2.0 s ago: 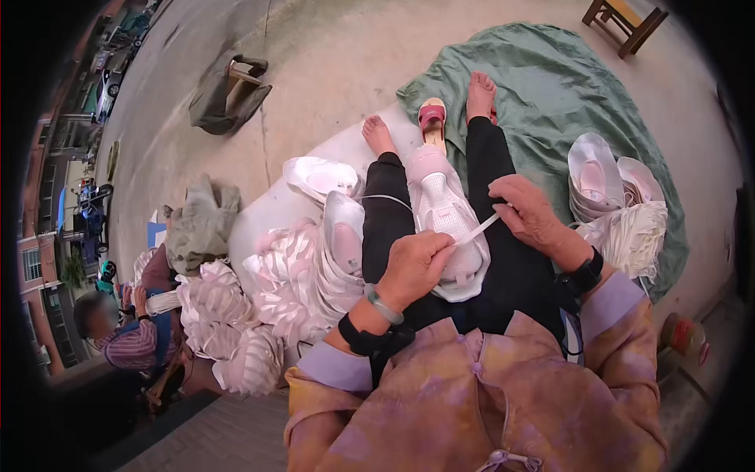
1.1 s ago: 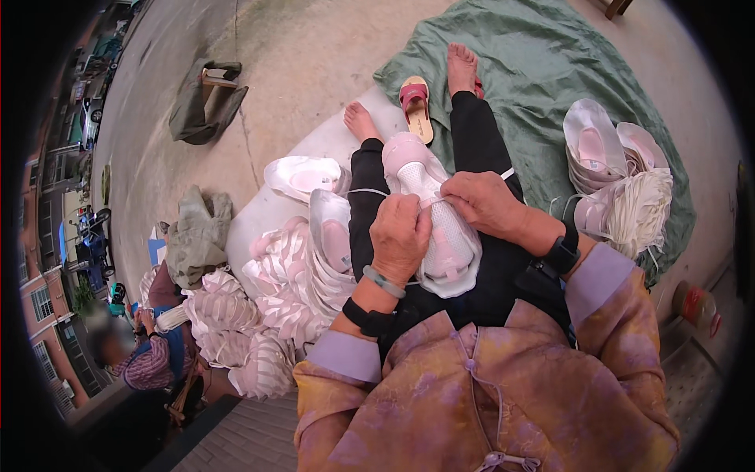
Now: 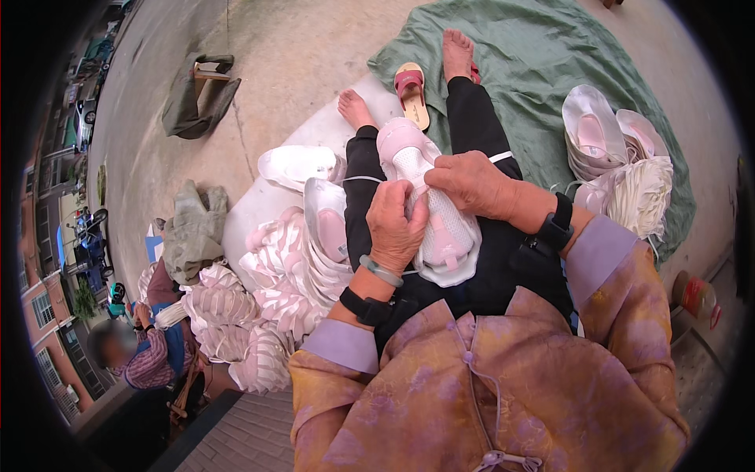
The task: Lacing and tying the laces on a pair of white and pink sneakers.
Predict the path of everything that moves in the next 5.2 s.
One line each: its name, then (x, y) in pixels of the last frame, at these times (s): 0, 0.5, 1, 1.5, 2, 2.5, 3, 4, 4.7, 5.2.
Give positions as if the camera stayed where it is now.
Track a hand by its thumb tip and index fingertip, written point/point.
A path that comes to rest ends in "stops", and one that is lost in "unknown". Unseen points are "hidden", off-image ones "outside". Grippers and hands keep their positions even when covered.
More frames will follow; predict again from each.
white and pink sneaker upper: (429, 204) (432, 201) (436, 198) (433, 197) (435, 196) (434, 193) (436, 189) (406, 207) (432, 184) (412, 204)
white flat shoelace: (421, 189) (422, 191) (427, 189) (421, 189) (416, 193) (423, 187) (425, 190) (388, 211) (422, 175) (390, 215)
left hand: (420, 197)/(409, 190) (416, 206)/(408, 191) (421, 195)/(415, 190) (376, 202)/(376, 209) (362, 233)/(352, 199) (310, 219)/(309, 216) (288, 246)/(279, 243) (123, 333)/(119, 328) (80, 330)/(76, 326) (200, 272)/(205, 280)
right hand: (446, 192)/(437, 184) (437, 188)/(438, 179) (438, 190)/(439, 182) (450, 183)/(447, 175) (463, 184)/(456, 172) (497, 176)/(500, 169) (613, 166)/(613, 162) (534, 60)/(531, 51) (454, 38)/(453, 31) (661, 109)/(660, 114)

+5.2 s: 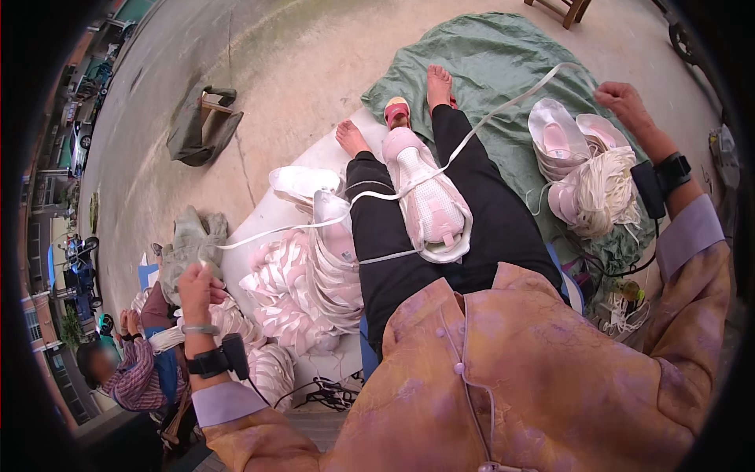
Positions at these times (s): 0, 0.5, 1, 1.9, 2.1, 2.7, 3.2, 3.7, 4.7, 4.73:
white and pink sneaker upper: (426, 196) (441, 186) (441, 190) (442, 193) (441, 190) (445, 191) (445, 189) (441, 190) stops
white flat shoelace: (419, 182) (452, 172) (452, 164) (438, 175) (430, 176) (431, 168) (430, 167) (426, 165) (418, 166) (417, 166)
left hand: (217, 250)/(221, 259) (457, 207)/(458, 200) (452, 201)/(449, 192) (349, 193)/(351, 194) (404, 188)/(407, 189) (421, 177)/(423, 187) (427, 173)/(421, 182) (440, 199)/(419, 169) (422, 198)/(418, 180) (422, 198)/(419, 179)
right hand: (632, 103)/(632, 108) (467, 167)/(468, 173) (461, 159)/(459, 164) (458, 164)/(466, 164) (451, 198)/(449, 186) (452, 201)/(439, 174) (454, 201)/(440, 173) (457, 187)/(440, 170) (437, 182)/(425, 168) (437, 182)/(425, 168)

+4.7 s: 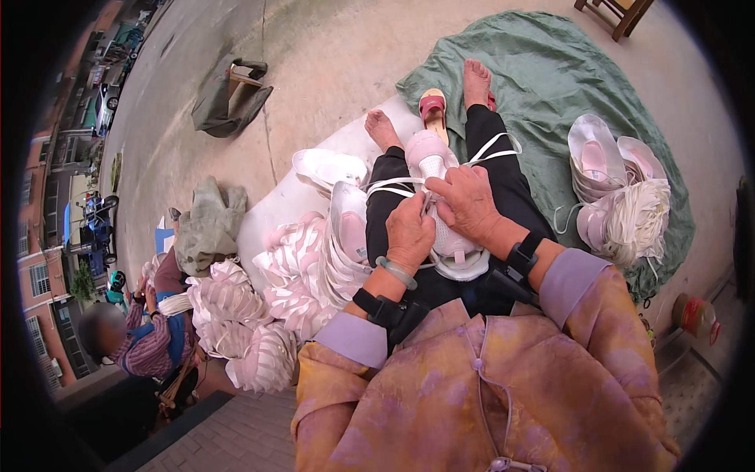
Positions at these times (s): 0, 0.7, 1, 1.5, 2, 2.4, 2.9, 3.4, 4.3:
white flat shoelace: (422, 182) (421, 184) (426, 185) (444, 186) (428, 195) (425, 195) (424, 196) (426, 195) (441, 183)
left hand: (426, 215)/(423, 195) (422, 210)/(434, 196) (428, 208)/(432, 191) (433, 210)/(425, 190) (403, 178)/(385, 173) (374, 187)/(359, 169) (360, 197)/(357, 187) (372, 191)/(372, 180) (437, 191)/(399, 166)
right hand: (441, 199)/(430, 185) (436, 203)/(436, 198) (438, 205)/(440, 199) (631, 260)/(636, 261) (489, 224)/(480, 208) (489, 217)/(487, 210) (486, 226)/(489, 224) (519, 234)/(522, 235) (451, 223)/(450, 167)

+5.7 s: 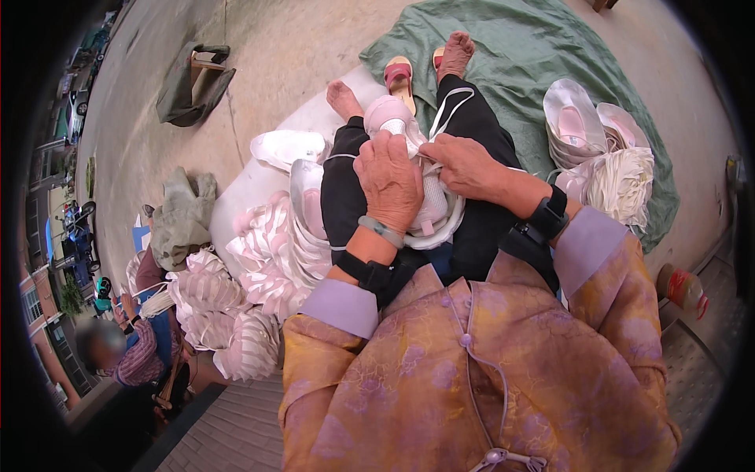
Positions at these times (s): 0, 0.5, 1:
white flat shoelace: (429, 144) (434, 160) (393, 167)
left hand: (412, 160)/(394, 132) (420, 166)/(417, 165) (261, 338)/(261, 344)
right hand: (439, 168)/(427, 158) (436, 170)/(425, 144) (427, 190)/(435, 143)

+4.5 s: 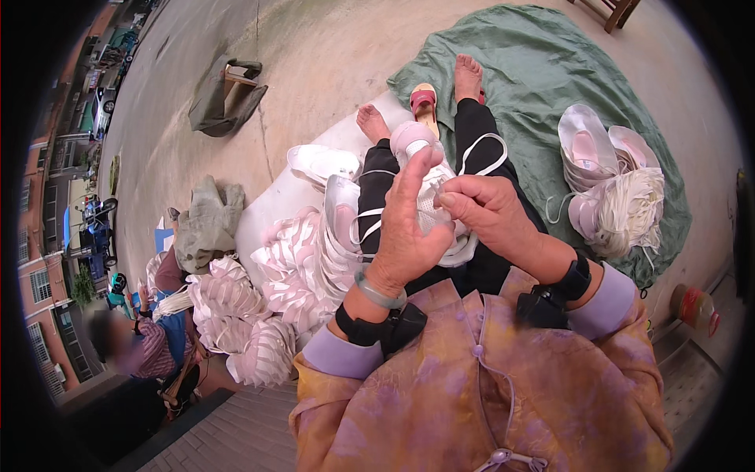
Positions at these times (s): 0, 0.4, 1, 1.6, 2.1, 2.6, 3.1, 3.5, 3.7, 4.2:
white and pink sneaker upper: (434, 191) (434, 191) (434, 191) (431, 206) (430, 199) stops
white flat shoelace: (439, 195) (474, 255) (446, 225) (446, 238) (448, 228) (430, 225) (432, 235) (434, 228) (435, 227) (438, 233)
left hand: (443, 206)/(428, 160) (484, 270)/(478, 266) (498, 289)/(491, 288) (505, 280)/(492, 283) (509, 277)/(498, 281) (488, 298)/(493, 291) (490, 308)/(500, 297) (492, 299)/(496, 293) (497, 296)/(497, 292) (500, 293)/(499, 290)
right hand: (447, 198)/(441, 204) (629, 89)/(617, 92) (459, 156)/(464, 152) (421, 195)/(423, 191) (420, 179)/(420, 172) (415, 164)/(418, 157) (433, 185)/(433, 177) (450, 169)/(452, 165) (441, 167)/(445, 163) (420, 184)/(412, 173)

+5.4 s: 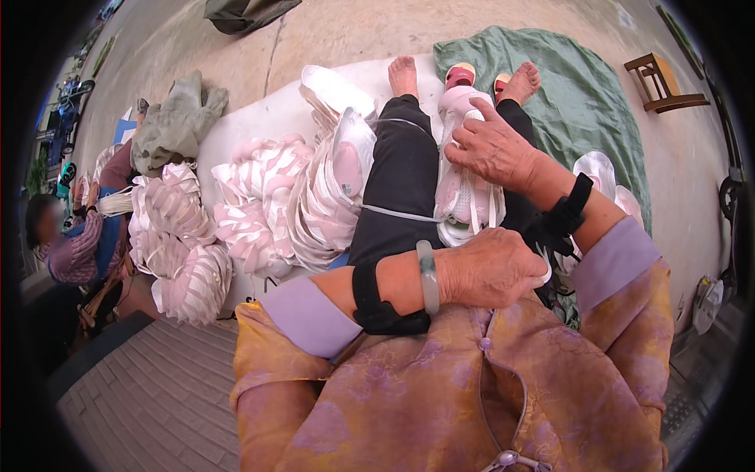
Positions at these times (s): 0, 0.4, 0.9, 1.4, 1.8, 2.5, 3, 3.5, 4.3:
white flat shoelace: (474, 206) (479, 206) (497, 214) (487, 209) (495, 212) (535, 221) (519, 211) (521, 211) (526, 188)
left hand: (523, 282)/(516, 277) (529, 286)/(519, 280) (546, 314)/(527, 312) (541, 306)/(530, 299) (575, 344)/(556, 343) (573, 355)/(587, 343) (583, 354)/(580, 344) (594, 353)/(584, 343) (561, 374)/(556, 359)
right hand: (464, 151)/(463, 150) (470, 144)/(467, 141) (468, 139)/(471, 135) (461, 122)/(475, 108) (461, 126)/(474, 114) (511, 183)/(505, 167) (504, 199)/(495, 188) (510, 192)/(505, 188) (532, 156)/(523, 144)

